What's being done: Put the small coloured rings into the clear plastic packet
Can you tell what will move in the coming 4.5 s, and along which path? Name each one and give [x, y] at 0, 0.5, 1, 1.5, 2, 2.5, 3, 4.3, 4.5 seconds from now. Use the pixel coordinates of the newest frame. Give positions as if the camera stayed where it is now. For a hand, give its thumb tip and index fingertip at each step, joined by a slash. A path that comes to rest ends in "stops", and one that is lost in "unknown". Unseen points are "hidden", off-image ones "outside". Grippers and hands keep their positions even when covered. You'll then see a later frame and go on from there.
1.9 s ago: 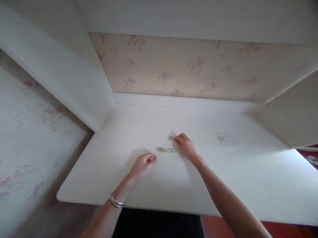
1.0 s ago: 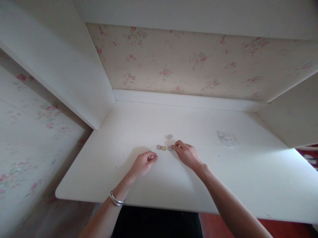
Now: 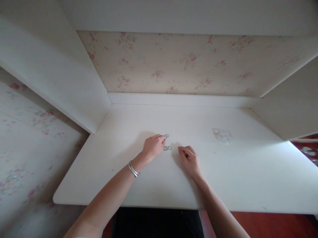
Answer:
blue-grey ring: [165, 136] [166, 137] [167, 146] [166, 148] [166, 148] [166, 148] [166, 148] hidden hidden
blue-grey ring: [167, 135] [167, 135] [167, 135] [167, 135] [168, 136] [168, 138] [169, 137] [165, 148] [165, 148]
left hand: [165, 141]/[166, 141] [167, 138]/[166, 141] [168, 145]/[168, 148] [167, 148]/[168, 152] [157, 169]/[158, 172] [156, 169]/[157, 173] [156, 169]/[157, 173] [159, 155]/[160, 157] [163, 144]/[163, 145]
right hand: [181, 150]/[177, 149] [183, 152]/[179, 151] [183, 151]/[179, 150] [183, 151]/[179, 150] [171, 137]/[168, 137] [169, 138]/[169, 139] [171, 138]/[170, 138] [173, 148]/[171, 148] [183, 151]/[181, 151]

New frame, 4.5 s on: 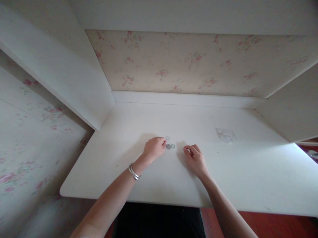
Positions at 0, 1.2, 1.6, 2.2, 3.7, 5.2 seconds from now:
clear plastic compartment box: [225, 136] [225, 136] [225, 136] hidden [164, 132] [163, 132]
clear plastic lid: [225, 134] [225, 134] [225, 134] hidden [165, 131] [192, 137]
blue-grey ring: [167, 138] [169, 146] stops
left hand: [166, 142]/[166, 143] [171, 146]/[171, 149] [162, 151]/[161, 153] [159, 163]/[159, 166] [167, 141]/[164, 126] [161, 140]/[160, 127]
right hand: [186, 149]/[184, 149] [193, 150]/[189, 149] [200, 148]/[198, 146] unknown

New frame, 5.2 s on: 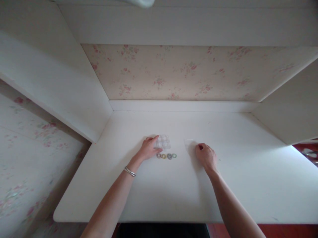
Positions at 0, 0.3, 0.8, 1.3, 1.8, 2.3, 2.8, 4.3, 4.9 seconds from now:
pink ring: [159, 155] [159, 155] [159, 155] [158, 156] [162, 150] [162, 141] hidden hidden hidden
pink ring: hidden hidden hidden hidden [158, 156] [158, 156] [157, 156] [164, 139] hidden
left hand: [162, 150]/[159, 137] [162, 150]/[160, 137] [159, 149]/[158, 138] [152, 159]/[154, 153] [152, 158]/[155, 157] [151, 158]/[154, 158] [156, 159]/[158, 157] [163, 139]/[164, 139] [151, 150]/[152, 150]
right hand: [199, 147]/[197, 147] [198, 146]/[197, 146] [181, 151]/[179, 152] [161, 157]/[159, 158] [163, 151]/[162, 152] [163, 139]/[162, 142] [178, 149]/[176, 150] [187, 157]/[183, 157] [168, 162]/[166, 160]

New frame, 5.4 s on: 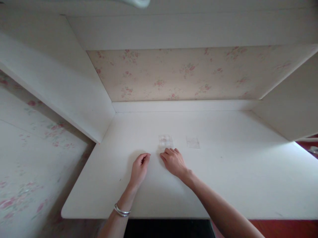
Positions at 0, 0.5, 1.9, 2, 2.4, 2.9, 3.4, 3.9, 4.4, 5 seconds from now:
pink ring: [160, 155] [164, 141] hidden hidden hidden hidden hidden hidden hidden hidden
pink ring: hidden [160, 155] [163, 154] [162, 150] [165, 139] hidden hidden hidden hidden hidden
pink ring: hidden hidden hidden [163, 155] [163, 155] [163, 155] [161, 155] [164, 142] hidden hidden
left hand: [149, 156]/[150, 155] [151, 158]/[153, 158] [163, 155]/[165, 156] [162, 151]/[163, 152] [164, 139]/[165, 140] [159, 143]/[161, 144] [155, 161]/[157, 160] [156, 163]/[159, 163] [157, 164]/[160, 164] [161, 156]/[162, 157]
right hand: [162, 156]/[162, 159] [165, 141]/[165, 142] [187, 155]/[183, 156] [187, 155]/[183, 156] [188, 155]/[184, 156] [185, 156]/[181, 157] [162, 157]/[163, 159] [166, 142]/[164, 144] [172, 135]/[170, 137] [190, 149]/[187, 150]

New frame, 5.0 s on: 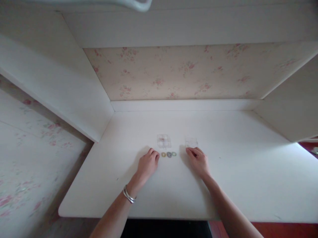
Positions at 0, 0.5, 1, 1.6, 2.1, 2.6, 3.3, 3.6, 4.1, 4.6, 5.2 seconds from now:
pink ring: [159, 155] [161, 144] [162, 139] hidden hidden hidden hidden hidden hidden hidden hidden
yellow ring: [163, 155] [163, 155] [163, 155] [163, 155] [164, 155] [163, 154] [167, 138] hidden hidden hidden hidden
yellow ring: hidden hidden hidden hidden hidden hidden [162, 156] [162, 156] [164, 156] [165, 154] [167, 137]
left hand: [158, 156]/[159, 157] [159, 145]/[161, 145] [161, 138]/[163, 139] [156, 159]/[158, 160] [155, 159]/[157, 161] [156, 160]/[157, 162] [155, 161]/[156, 162] [156, 162]/[158, 163] [164, 158]/[165, 156] [165, 156]/[166, 157] [168, 137]/[168, 137]
right hand: [188, 149]/[185, 150] [190, 149]/[186, 151] [190, 149]/[186, 150] [170, 158]/[167, 159] [165, 156]/[165, 159] [165, 155]/[163, 156] [169, 137]/[167, 138] [176, 138]/[174, 139] [189, 154]/[187, 154] [190, 154]/[187, 154] [192, 154]/[187, 154]

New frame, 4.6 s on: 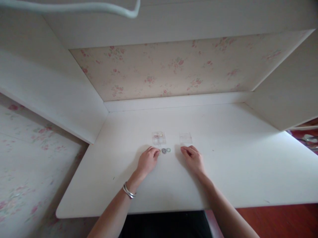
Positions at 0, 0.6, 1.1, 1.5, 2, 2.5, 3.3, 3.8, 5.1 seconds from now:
yellow ring: [160, 151] [161, 134] [161, 135] [161, 135] [161, 135] hidden hidden hidden hidden
yellow ring: hidden [159, 151] [159, 151] [158, 151] [157, 151] [161, 135] hidden hidden hidden
left hand: [159, 152]/[160, 153] [162, 133]/[162, 134] [156, 133]/[157, 135] [147, 154]/[148, 154] [146, 157]/[147, 158] [145, 158]/[147, 158] [157, 155]/[159, 153] [158, 151]/[160, 152] [150, 158]/[153, 158]
right hand: [183, 149]/[180, 149] [184, 149]/[181, 149] [184, 150]/[180, 150] [161, 156]/[159, 155] [160, 150]/[158, 153] [162, 133]/[161, 136] [175, 148]/[173, 149] [178, 147]/[176, 147] [160, 154]/[160, 156]

